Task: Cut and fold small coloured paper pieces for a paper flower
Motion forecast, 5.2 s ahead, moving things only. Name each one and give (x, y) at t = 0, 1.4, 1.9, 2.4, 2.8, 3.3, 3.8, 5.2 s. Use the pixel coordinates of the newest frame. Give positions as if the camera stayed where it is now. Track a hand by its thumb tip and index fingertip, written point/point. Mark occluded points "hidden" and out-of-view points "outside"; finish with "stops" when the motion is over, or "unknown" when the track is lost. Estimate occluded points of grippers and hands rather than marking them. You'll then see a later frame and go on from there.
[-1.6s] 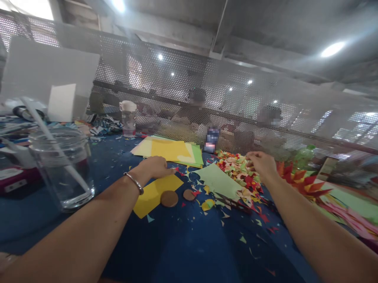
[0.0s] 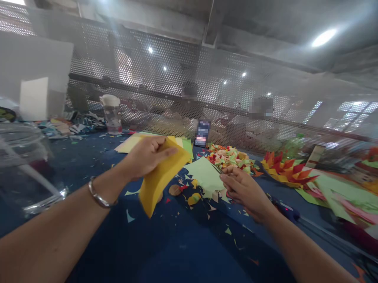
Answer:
yellow rectangular paper sheet: (161, 175) (179, 203) (181, 204) (179, 208) (179, 210) (179, 215) (177, 219) (178, 222)
dark-handled scissors: (223, 174) (213, 181) (214, 182) (213, 183) (212, 183) (212, 185) (210, 186) (209, 187)
left hand: (178, 153)/(172, 156) (200, 174)/(194, 175) (201, 181)/(201, 183) (201, 181)/(200, 187) (202, 184)/(202, 189) (203, 187)/(203, 192) (204, 191)/(204, 197) (205, 191)/(207, 199)
right hand: (221, 175)/(223, 178) (216, 183)/(218, 193) (216, 182)/(218, 193) (215, 183)/(218, 194) (215, 184)/(217, 195) (214, 185)/(216, 196) (212, 187)/(216, 198) (212, 188)/(215, 199)

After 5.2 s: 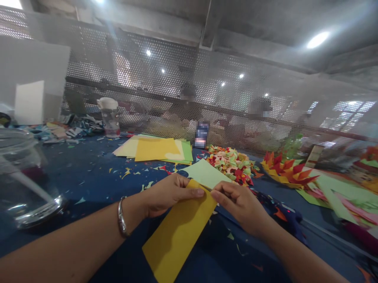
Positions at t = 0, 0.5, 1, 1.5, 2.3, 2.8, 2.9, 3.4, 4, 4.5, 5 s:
yellow rectangular paper sheet: (179, 230) (177, 231) (180, 231) (180, 232) (180, 233) (181, 235) (181, 235) (179, 234) (175, 231) (169, 217) (168, 202)
dark-handled scissors: (210, 190) (209, 191) (210, 189) (209, 190) (208, 190) (208, 191) (208, 191) (207, 192) (207, 192) (210, 192) (203, 221)
thin yellow paper strip: hidden hidden hidden hidden hidden hidden hidden hidden hidden (193, 183) (188, 169)
left hand: (206, 196)/(208, 204) (204, 192)/(205, 200) (204, 190)/(205, 201) (205, 193)/(206, 202) (205, 195)/(207, 204) (207, 196)/(208, 206) (207, 197)/(208, 206) (207, 198)/(207, 207) (207, 200)/(205, 209) (198, 189)/(198, 190) (193, 175)/(194, 178)
right hand: (213, 192)/(216, 203) (212, 192)/(216, 203) (213, 191)/(217, 203) (212, 192)/(215, 204) (212, 193)/(215, 204) (211, 194)/(216, 206) (211, 194)/(216, 206) (209, 193)/(213, 205) (210, 193)/(213, 205) (212, 194)/(217, 204) (204, 224)/(208, 223)

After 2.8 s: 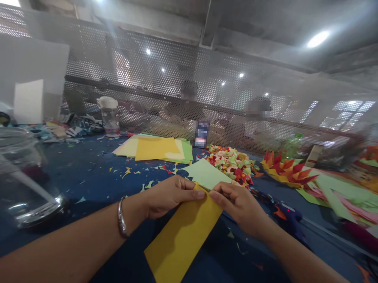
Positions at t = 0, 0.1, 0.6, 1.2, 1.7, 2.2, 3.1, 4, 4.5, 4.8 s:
yellow rectangular paper sheet: (182, 233) (182, 234) (180, 234) (175, 232) (170, 218) (171, 203) (178, 212) (149, 206) (142, 200) (142, 200)
dark-handled scissors: (208, 190) (208, 190) (207, 191) (207, 191) (210, 191) (204, 220) (211, 235) stops
thin yellow paper strip: hidden hidden hidden hidden (194, 183) (188, 168) (197, 179) (174, 165) (188, 171) (198, 176)
left hand: (207, 196)/(208, 205) (207, 196)/(208, 205) (207, 197)/(207, 207) (207, 199)/(205, 208) (198, 188)/(198, 190) (193, 175)/(194, 178) (201, 183)/(203, 186) (176, 172)/(176, 172) (209, 189)/(207, 192) (205, 181)/(202, 181)
right hand: (212, 193)/(216, 205) (211, 193)/(216, 205) (210, 193)/(214, 204) (210, 192)/(213, 204) (212, 193)/(218, 203) (204, 224)/(208, 222) (215, 183)/(214, 193) (220, 180)/(221, 190) (217, 181)/(220, 194) (211, 184)/(216, 198)

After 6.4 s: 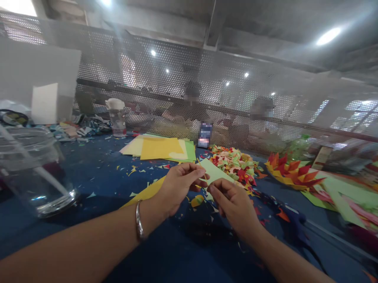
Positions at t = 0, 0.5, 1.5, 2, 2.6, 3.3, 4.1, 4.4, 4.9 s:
thin yellow paper strip: (204, 180) (207, 186) (208, 191) (209, 194) (208, 194) (207, 194) (207, 195) (209, 196) (200, 173)
left hand: (208, 170)/(205, 175) (209, 178)/(204, 182) (214, 199)/(209, 201) (215, 202)/(211, 205) (212, 203)/(210, 207) (212, 205)/(215, 213) (214, 208)/(211, 210) (215, 206)/(212, 208) (205, 179)/(200, 183)
right hand: (210, 185)/(213, 196) (212, 194)/(208, 188) (210, 189)/(212, 190) (209, 190)/(213, 189) (209, 190)/(212, 191) (209, 191)/(212, 193) (210, 191)/(214, 188) (209, 190)/(214, 188) (222, 180)/(224, 181)

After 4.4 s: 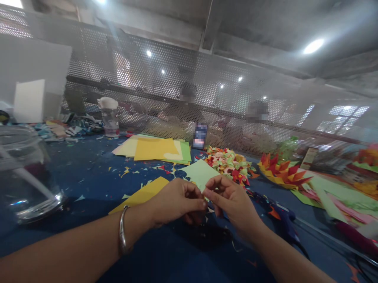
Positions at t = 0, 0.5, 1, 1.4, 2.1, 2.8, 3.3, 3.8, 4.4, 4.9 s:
thin yellow paper strip: (203, 197) (194, 174) (194, 173) (195, 179) hidden hidden (193, 186) hidden hidden hidden
thin blue stick tool: hidden (229, 220) (217, 207) (222, 206) (223, 187) (222, 188) (217, 189) (204, 201) (205, 202) (205, 195)
left hand: (209, 206)/(206, 208) (200, 179)/(195, 184) (198, 180)/(194, 183) (200, 185)/(196, 188) (207, 203)/(202, 207) (206, 208)/(200, 212) (206, 201)/(200, 188) (205, 208)/(205, 202) (207, 207)/(208, 205) (204, 194)/(201, 193)
right hand: (204, 190)/(208, 188) (217, 180)/(219, 181) (217, 208)/(216, 211) (216, 196)/(217, 202) (208, 190)/(209, 196) (207, 192)/(209, 199) (204, 194)/(206, 204) (198, 208)/(214, 219) (199, 208)/(213, 222) (204, 198)/(209, 212)

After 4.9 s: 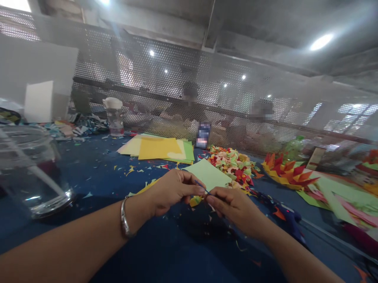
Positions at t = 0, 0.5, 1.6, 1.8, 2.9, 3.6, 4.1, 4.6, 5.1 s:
left hand: (209, 193)/(205, 192) (207, 181)/(202, 196) (204, 196)/(201, 194) (204, 197)/(201, 194) (202, 198)/(202, 194) (202, 198)/(201, 194) (202, 200)/(199, 192) (202, 199)/(199, 191) (201, 203)/(201, 183)
right hand: (208, 197)/(213, 211) (208, 198)/(213, 214) (211, 200)/(213, 210) (211, 200)/(213, 210) (209, 202)/(212, 211) (211, 204)/(214, 214) (210, 205)/(212, 213) (210, 205)/(213, 213) (211, 202)/(213, 211)

